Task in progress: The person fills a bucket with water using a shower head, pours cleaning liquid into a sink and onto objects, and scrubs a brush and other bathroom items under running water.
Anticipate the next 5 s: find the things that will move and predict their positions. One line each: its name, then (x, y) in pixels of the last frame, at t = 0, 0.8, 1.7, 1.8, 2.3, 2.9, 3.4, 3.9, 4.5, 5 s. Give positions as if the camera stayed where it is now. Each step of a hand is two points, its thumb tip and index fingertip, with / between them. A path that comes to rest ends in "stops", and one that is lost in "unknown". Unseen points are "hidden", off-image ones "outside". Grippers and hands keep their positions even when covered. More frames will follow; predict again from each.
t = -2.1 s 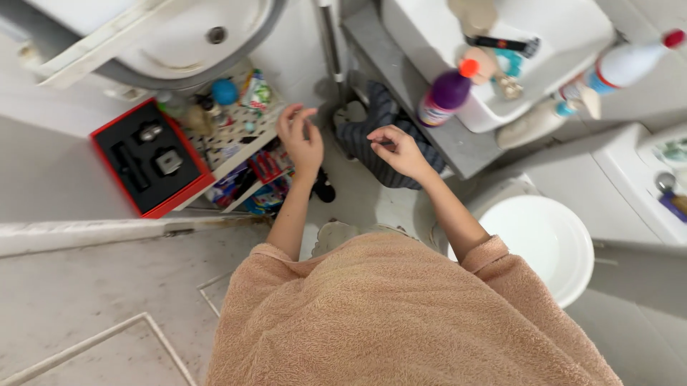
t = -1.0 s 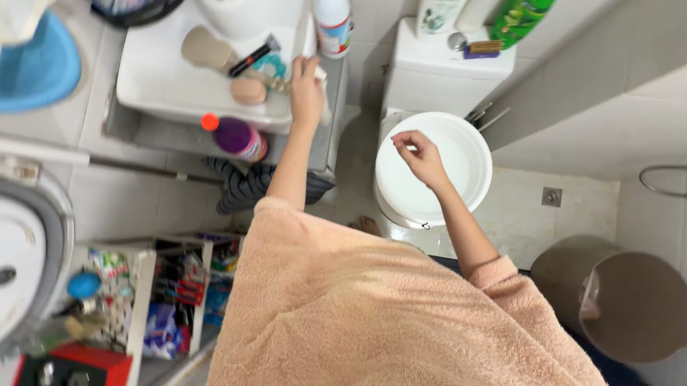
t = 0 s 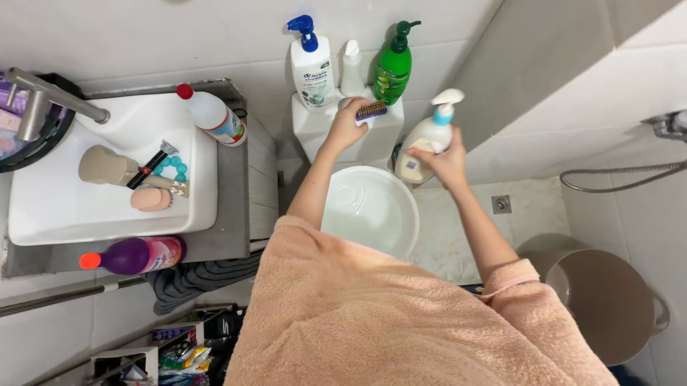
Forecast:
cream pump bottle with blue collar: (425, 145) (452, 97) (373, 105) (367, 105) (353, 109) stops
purple scrub brush: (371, 110) (378, 124) (321, 152) (320, 153) (339, 154) (363, 165) (347, 151) (335, 169) (266, 182) (229, 219)
white bleach bottle with red cap: (215, 117) (215, 117) (215, 117) (215, 117) (215, 117) (215, 117) (213, 131) (203, 232) (166, 323) (133, 295)
left hand: (367, 124)/(370, 101) (376, 137)/(378, 138) (320, 161)/(322, 159) (318, 164)/(321, 161) (330, 166)/(333, 163) (223, 90)/(193, 65) (218, 123)/(208, 113) (206, 195)/(191, 194) (184, 288)/(173, 287) (160, 273)/(150, 270)
right hand: (409, 152)/(437, 129) (435, 122)/(452, 96) (369, 123)/(386, 105) (370, 123)/(388, 107) (365, 134)/(373, 135) (361, 146)/(362, 146) (352, 132)/(348, 138) (327, 146)/(324, 151) (263, 172)/(263, 162) (218, 220)/(212, 207)

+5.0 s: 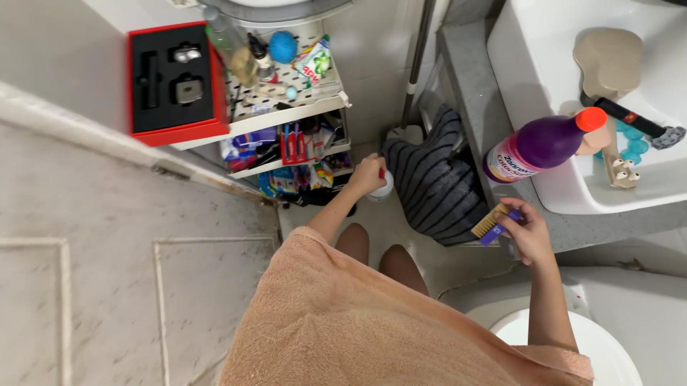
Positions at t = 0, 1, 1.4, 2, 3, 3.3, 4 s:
purple scrub brush: (497, 223) (455, 141) (443, 117) (456, 111) (607, 196) outside outside
white bleach bottle with red cap: (380, 182) (360, 119) (355, 127) hidden (395, 186) stops
black razor: (635, 120) (635, 120) (635, 120) (635, 120) (635, 120) (635, 120) (509, 86)
left hand: (382, 182)/(381, 172) (361, 133)/(359, 134) (357, 137)/(351, 134) (358, 127)/(352, 121) (475, 176)/(477, 172) (463, 210)/(464, 206) (420, 225)/(419, 217)

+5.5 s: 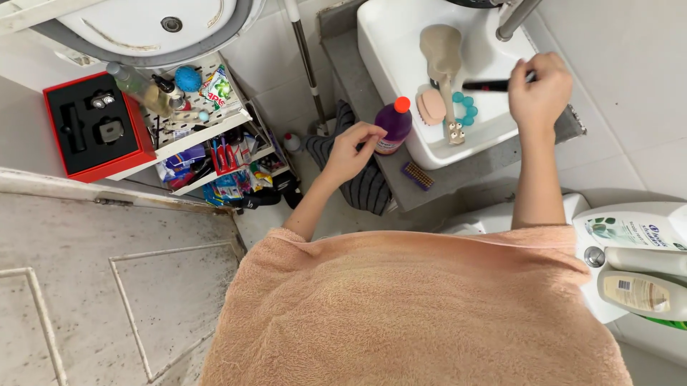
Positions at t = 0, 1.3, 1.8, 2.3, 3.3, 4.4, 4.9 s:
black razor: (496, 85) (237, 109) (234, 107) (242, 109) stops
beige toy guitar: (443, 68) (443, 68) (455, 72) (481, 44) (458, 66) (476, 94) (432, 84)
left hand: (377, 137)/(382, 132) (242, 124)/(227, 106) (241, 117)/(222, 97) (370, 84)/(377, 67) (441, 100)/(448, 79) (432, 70)/(452, 61) (423, 99)/(445, 93)
right hand: (524, 68)/(524, 76) (455, 136)/(475, 129) (459, 134)/(464, 136) (482, 146)/(490, 138) (497, 172)/(499, 157) (495, 223)/(477, 213) (451, 216)/(436, 203)

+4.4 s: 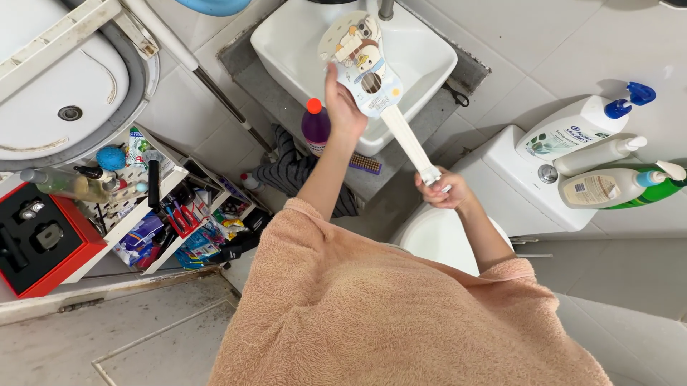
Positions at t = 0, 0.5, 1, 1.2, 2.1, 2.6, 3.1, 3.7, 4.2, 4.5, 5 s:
beige toy guitar: (371, 81) (331, 83) (234, 100) (172, 117) (209, 116) (95, 100) stops
teal teething ring: (355, 101) (355, 101) (355, 101) (355, 101) (355, 101) (355, 101) (355, 101) (322, 8) (329, 40) (328, 14) outside
pink scalp brush: (326, 103) (326, 103) (326, 103) (326, 103) (326, 103) (326, 103) (312, 38) (316, 53) stops
left hand: (332, 67)/(348, 52) (332, 97)/(351, 85) (281, 149)/(282, 152) (222, 175)/(198, 160) (206, 163)/(204, 136) (174, 121)/(171, 126) (243, 101)/(243, 113) (250, 98)/(250, 115) (252, 103)/(253, 119) (247, 102)/(250, 116) (296, 63)/(296, 53)
right hand: (438, 187)/(421, 183) (399, 194)/(383, 186) (342, 194)/(331, 182) (334, 193)/(325, 186) (387, 196)/(382, 186) (382, 93)/(382, 101) (323, 80)/(332, 57) (341, 66)/(346, 61) (339, 99)/(346, 80) (344, 51)/(351, 48) (322, 14)/(308, 30)

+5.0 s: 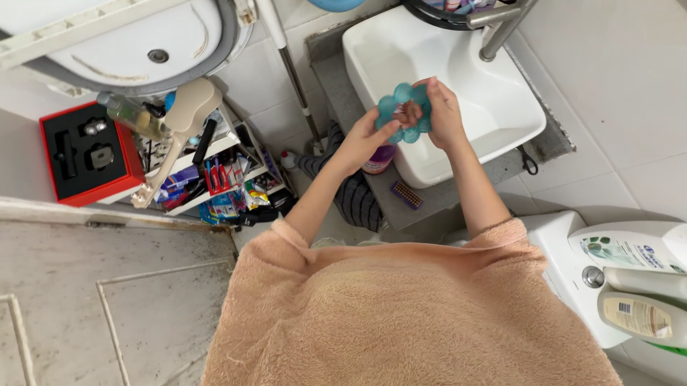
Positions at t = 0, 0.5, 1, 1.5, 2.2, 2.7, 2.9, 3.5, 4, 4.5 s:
teal teething ring: (406, 113) (343, 136) (264, 123) (246, 131) (228, 120) stops
pink scalp brush: (409, 112) (468, 145) (504, 185) (444, 174) (257, 142) (195, 98) (186, 107) (406, 158) stops
purple bleach bottle: (379, 158) (379, 158) (379, 158) (379, 158) (379, 158) (379, 158) (379, 158) (440, 133) (448, 133) (413, 151)
orange bottle cap: (450, 156) (450, 156) (450, 156) (450, 156) (450, 156) (450, 156) (450, 156) (460, 130) (483, 115) (451, 135)
left hand: (393, 122)/(395, 110) (321, 127)/(330, 133) (265, 135)/(261, 124) (253, 143)/(243, 123) (314, 144)/(322, 132) (241, 112)/(223, 97) (232, 128)/(214, 110) (405, 173)/(409, 144) (430, 185)/(423, 135) (393, 192)/(396, 139)
right hand: (437, 80)/(416, 90) (464, 140)/(481, 124) (506, 175)/(520, 176) unknown

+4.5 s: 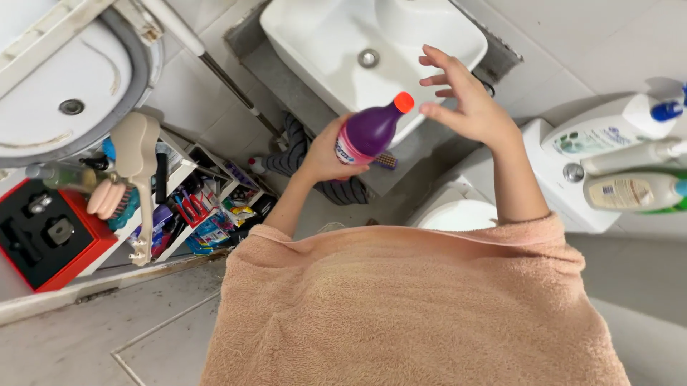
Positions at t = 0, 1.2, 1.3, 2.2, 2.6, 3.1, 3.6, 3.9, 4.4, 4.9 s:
purple bleach bottle: (367, 134) (519, 195) (512, 196) (393, 71) (359, 32) (354, 82) (301, 56) (335, 87) (416, 104) (539, 60)
orange bottle cap: (404, 102) (611, 208) (611, 211) (648, 182) (646, 182) (640, 178) (669, 193) (668, 192) outside outside
left hand: (366, 169)/(353, 114) (473, 215)/(505, 164) (466, 215)/(497, 164) (393, 76)/(409, 53) (368, 24)/outside (361, 85)/(368, 67) (309, 58)/(310, 26) (333, 91)/(341, 59) (417, 105)/(431, 86) (542, 70)/(563, 47)
right hand: (418, 119)/(419, 61) (556, 214)/(576, 194) (550, 225)/(573, 186) (599, 187)/(619, 165) (595, 189)/(614, 166) (589, 187)/(611, 163) (616, 197)/(644, 172) (616, 196)/(641, 173) (638, 224)/(660, 204) outside

